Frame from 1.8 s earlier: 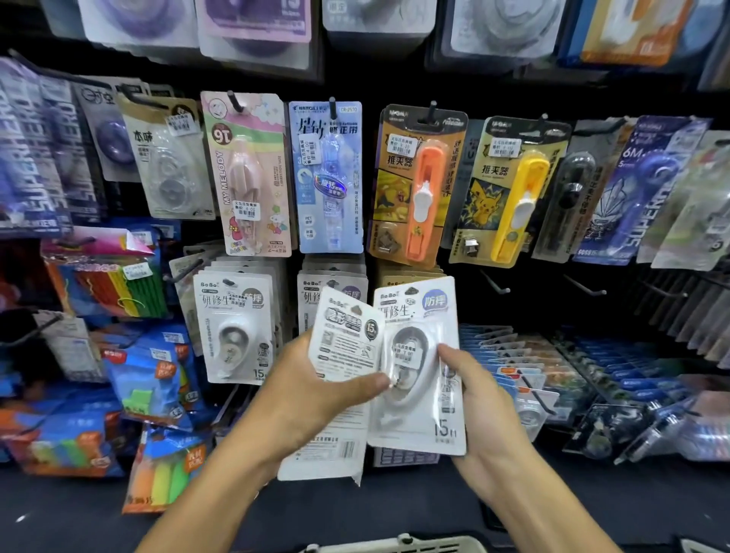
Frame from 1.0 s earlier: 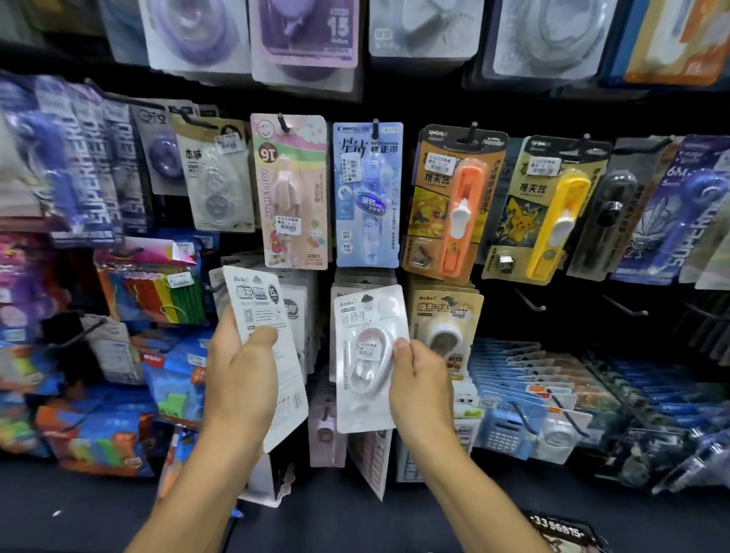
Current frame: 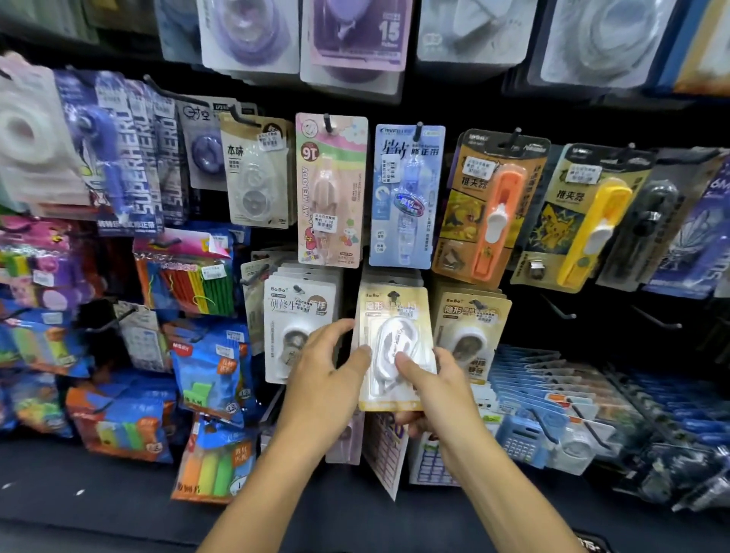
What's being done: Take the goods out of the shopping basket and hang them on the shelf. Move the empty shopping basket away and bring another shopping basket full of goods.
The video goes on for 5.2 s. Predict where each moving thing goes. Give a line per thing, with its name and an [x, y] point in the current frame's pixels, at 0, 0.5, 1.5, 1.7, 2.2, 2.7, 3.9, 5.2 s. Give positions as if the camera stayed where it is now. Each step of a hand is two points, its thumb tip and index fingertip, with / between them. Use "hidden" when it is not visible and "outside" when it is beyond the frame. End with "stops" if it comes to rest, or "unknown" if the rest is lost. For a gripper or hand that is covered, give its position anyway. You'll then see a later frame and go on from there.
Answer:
yellow correction tape pack: [395, 348] [404, 356] [487, 362] [479, 349] [466, 356] stops
left hand: [364, 339]/[357, 311] [386, 350]/[376, 305] [410, 370]/[405, 301] [403, 378]/[404, 309] [387, 377]/[402, 320] [384, 403]/[397, 343] outside outside
right hand: [398, 353]/[405, 349] [430, 376]/[418, 378] [515, 402]/[513, 400] [505, 398]/[492, 397] [421, 397]/[399, 343] [469, 403]/[455, 341] outside outside

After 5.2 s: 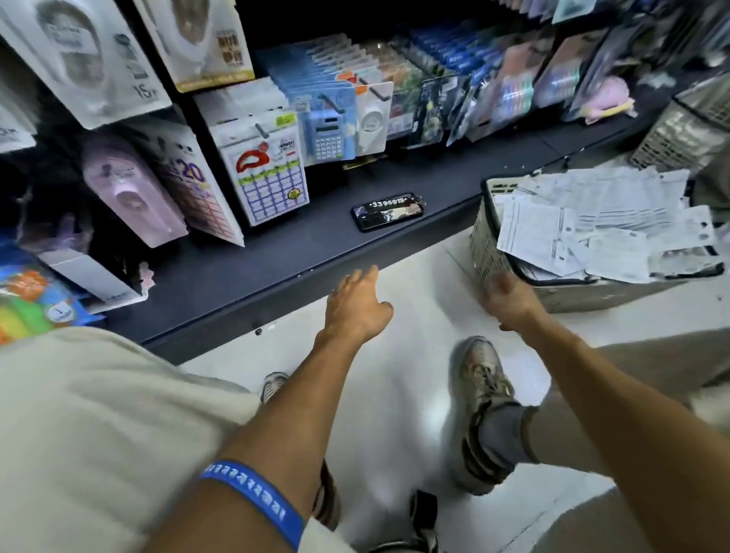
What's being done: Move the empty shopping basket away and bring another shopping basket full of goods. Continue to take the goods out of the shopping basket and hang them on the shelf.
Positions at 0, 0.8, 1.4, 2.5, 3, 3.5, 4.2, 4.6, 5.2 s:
beige shopping basket full of goods: [599, 237] [551, 248] [411, 307] [400, 306] stops
small white correction tape pack: hidden hidden hidden hidden [321, 235] [350, 253] [352, 263] [367, 275] [380, 302]
left hand: [383, 300]/[372, 261] [368, 290]/[360, 277] [274, 328]/[270, 332] [294, 277]/[300, 266] [352, 243]/[338, 240] [373, 276]/[344, 255] [373, 273]/[348, 259] [349, 243]/[363, 245] [392, 252]/[349, 262]
right hand: [486, 300]/[489, 284] [452, 308]/[451, 298] [354, 373]/[344, 377] [351, 279]/[363, 265] [355, 239]/[340, 242] [398, 263]/[411, 253] [401, 238]/[388, 259] [376, 241]/[381, 249] [377, 247]/[393, 251]

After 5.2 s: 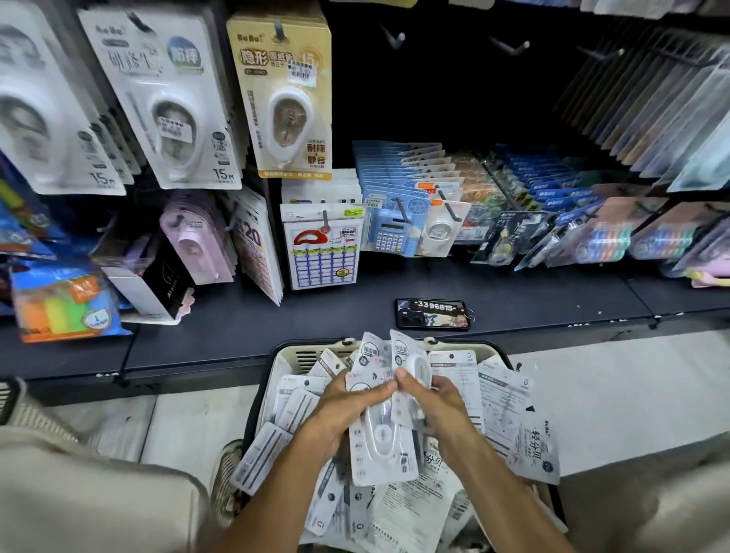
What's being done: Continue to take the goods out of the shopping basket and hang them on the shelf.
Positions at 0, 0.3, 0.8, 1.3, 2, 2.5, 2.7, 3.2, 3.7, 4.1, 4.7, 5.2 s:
small white correction tape pack: [411, 376] [435, 402] [430, 409] [432, 400] [453, 266] [408, 107] [398, 78] outside outside hidden hidden hidden
small white correction tape pack: [380, 431] [382, 452] [377, 458] [376, 484] [378, 278] [297, 137] [335, 150] [407, 110] [400, 90] [378, 15] hidden hidden
small white correction tape pack: hidden [392, 371] [380, 389] [379, 394] [353, 242] [217, 47] [262, 65] [275, 115] [272, 114] [299, 127] [396, 108] hidden
small white correction tape pack with price sticker: hidden hidden hidden hidden [348, 194] outside [268, 17] [271, 37] [274, 29] [285, 41] [295, 113] [396, 132]
left hand: [407, 386]/[367, 365] [414, 440]/[375, 375] [410, 406]/[362, 378] [403, 402]/[384, 400] [384, 254]/[345, 219] [277, 66]/[245, 39] [318, 82]/[290, 50] [300, 71]/[274, 62] [315, 77]/[281, 57] [331, 72]/[306, 61] [310, 92]/[290, 60] [335, 98]/[318, 55]
right hand: [396, 370]/[416, 373] [416, 396]/[422, 394] [425, 405]/[414, 394] [427, 395]/[415, 391] [441, 290]/[453, 271] [412, 109]/[431, 96] [382, 116]/[408, 94] [407, 95]/[423, 77] [404, 68]/[425, 53] [314, 150]/[329, 130] [410, 126]/[440, 110] [395, 117]/[428, 75]

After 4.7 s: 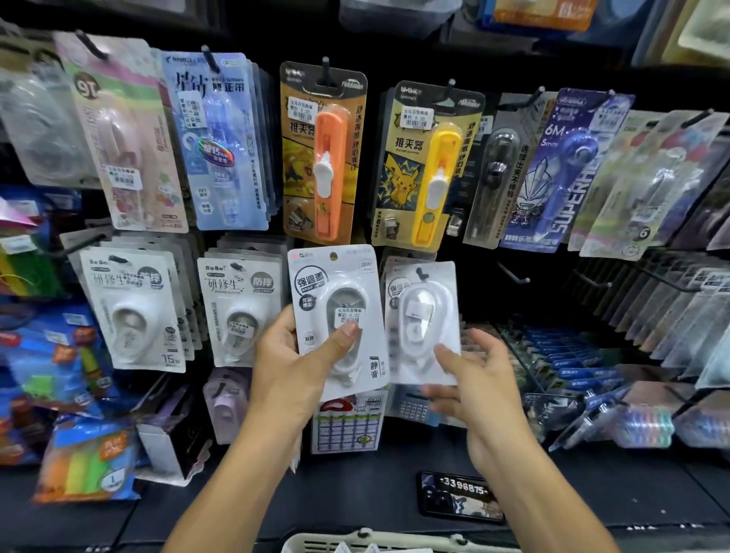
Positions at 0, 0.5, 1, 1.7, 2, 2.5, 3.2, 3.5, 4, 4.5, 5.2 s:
small white correction tape pack with price sticker: [339, 322] [421, 337] [404, 287] stops
small white correction tape pack: hidden hidden hidden outside outside [327, 535] outside outside outside outside [380, 540]
left hand: [355, 329]/[342, 306] [373, 324]/[362, 287] [366, 365]/[357, 309] outside outside [341, 544]/[333, 551] outside outside outside outside [413, 536]/[386, 490]
right hand: [433, 342]/[459, 324] [421, 343]/[448, 315] [414, 360]/[430, 328] outside outside outside outside outside outside outside outside/[452, 531]

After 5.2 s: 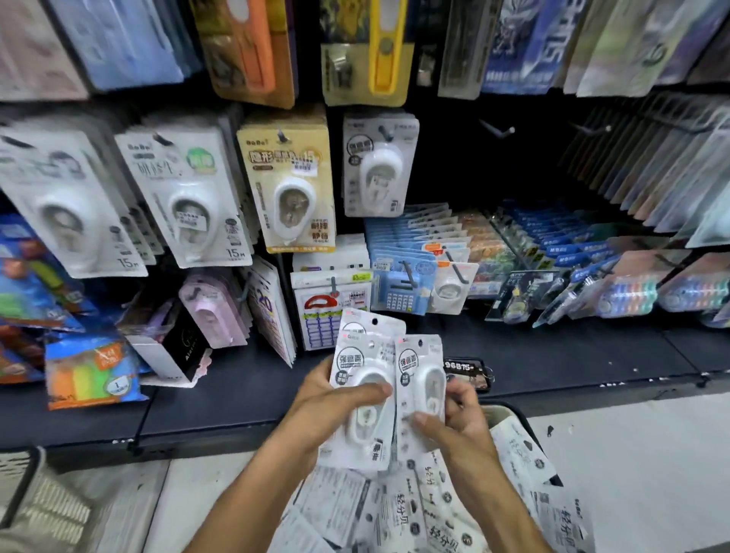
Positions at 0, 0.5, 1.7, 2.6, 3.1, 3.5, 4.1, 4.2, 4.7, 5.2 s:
small white correction tape pack: [420, 395] [392, 181] hidden hidden hidden hidden hidden hidden hidden hidden
small white correction tape pack: [360, 401] [258, 208] [389, 186] hidden hidden hidden hidden hidden hidden hidden
small white correction tape pack with price sticker: hidden hidden [288, 199] [388, 194] [387, 188] hidden hidden hidden hidden hidden
small white correction tape pack: [372, 324] [278, 131] hidden [300, 216] [298, 209] [374, 206] [382, 177] [381, 175] [367, 170] [367, 170]
left hand: [390, 395]/[366, 362] [308, 210]/[279, 175] [309, 192]/[289, 172] [296, 176]/[289, 159] [286, 171]/[276, 155] [347, 171]/[343, 160] [329, 217]/[311, 138] [328, 220]/[311, 140] [336, 298]/[335, 236] [306, 502]/[316, 449]
right hand: [406, 421]/[430, 390] [407, 209]/[423, 179] [398, 192]/[399, 191] [395, 210]/[396, 195] [403, 213]/[440, 179] [372, 204]/[393, 180] [381, 172]/[395, 157] [379, 166]/[394, 153] [386, 306]/[382, 292] [389, 497]/[398, 464]

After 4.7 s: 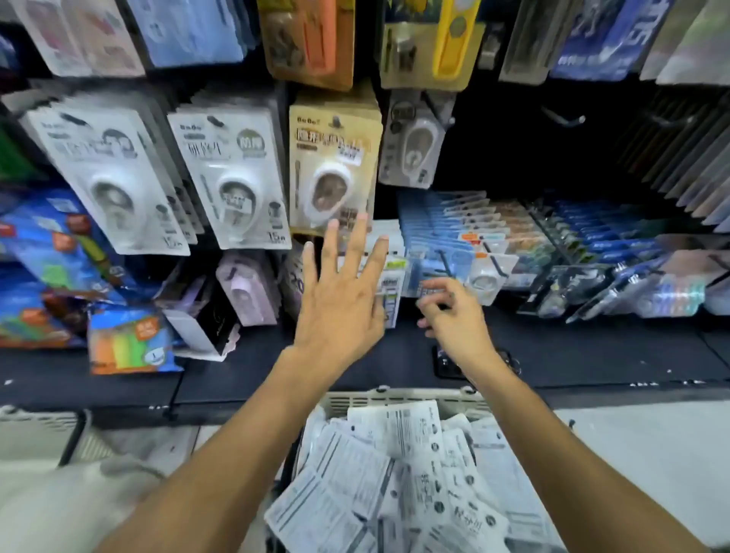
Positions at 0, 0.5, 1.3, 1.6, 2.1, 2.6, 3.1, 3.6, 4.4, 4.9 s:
bunch of long white correction tape packs: hidden [399, 442] [410, 431] [401, 418] [399, 479] [406, 468] [404, 478] [413, 448] [409, 486] [416, 484]
left hand: [377, 298]/[380, 235] [334, 493]/[344, 442] [414, 448]/[414, 429] [412, 426]/[410, 407] [423, 489]/[409, 431] [421, 478]/[419, 432] [421, 491]/[403, 430] [428, 469]/[418, 410] [435, 482]/[404, 416] [428, 455]/[406, 440]
right hand: [423, 307]/[420, 293] [415, 495]/[424, 462] [446, 435]/[458, 444] [460, 493]/[457, 483] [446, 437]/[446, 431] [457, 445]/[452, 431] [450, 461]/[457, 451] [457, 418]/[459, 414] [441, 489]/[429, 460] [438, 456]/[434, 466]

